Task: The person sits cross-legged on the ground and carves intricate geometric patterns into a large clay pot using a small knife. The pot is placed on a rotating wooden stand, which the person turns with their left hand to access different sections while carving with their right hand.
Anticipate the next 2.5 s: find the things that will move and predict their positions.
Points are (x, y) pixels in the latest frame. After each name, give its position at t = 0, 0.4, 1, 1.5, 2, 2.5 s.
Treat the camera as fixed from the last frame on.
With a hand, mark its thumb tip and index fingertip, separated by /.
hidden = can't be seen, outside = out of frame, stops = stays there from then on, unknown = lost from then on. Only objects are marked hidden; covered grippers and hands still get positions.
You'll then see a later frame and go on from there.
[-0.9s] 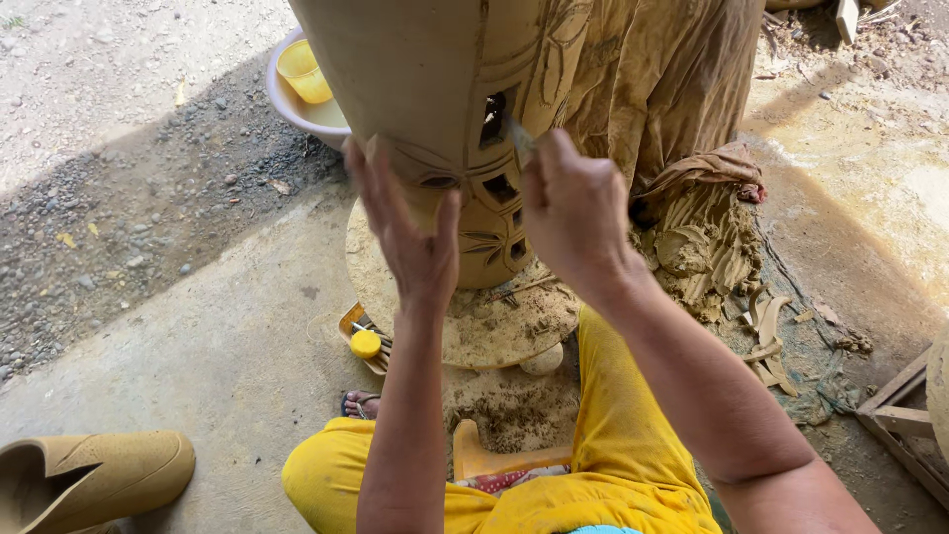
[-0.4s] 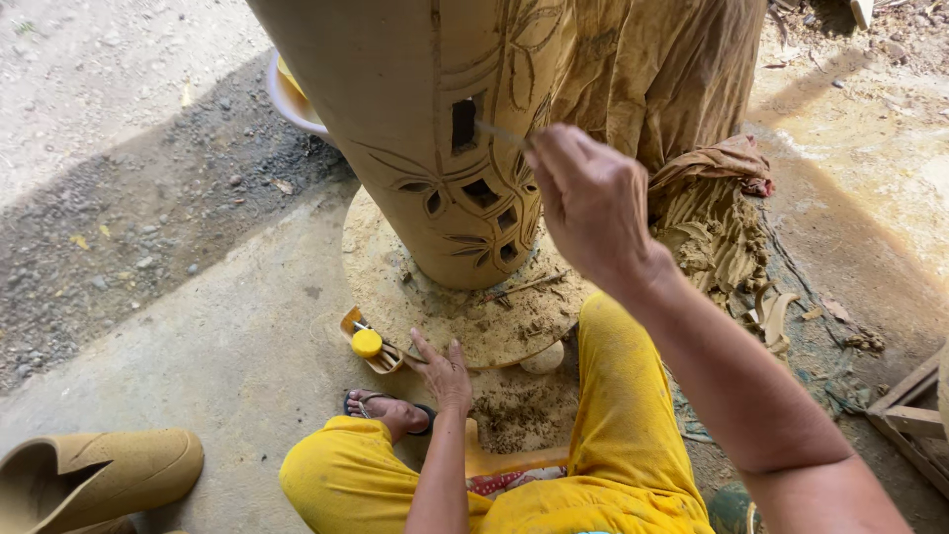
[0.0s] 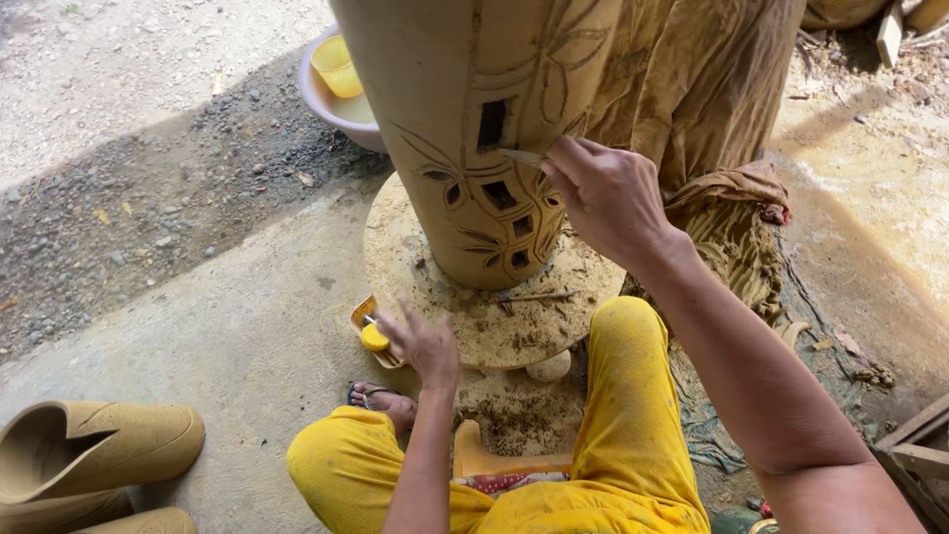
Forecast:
small carving knife: (531, 159) (584, 204) (587, 211) (547, 168) (537, 121) (580, 105)
left hand: (446, 302)/(398, 282) (514, 187)/(487, 139) (507, 155)/(478, 115) (508, 153)/(483, 111) (522, 159)/(510, 115) (546, 156)/(544, 118)
right hand: (544, 158)/(546, 157) (591, 210)/(600, 222) (594, 221)/(600, 228) (554, 189)/(563, 200) (543, 131)/(557, 158) (587, 116)/(598, 144)

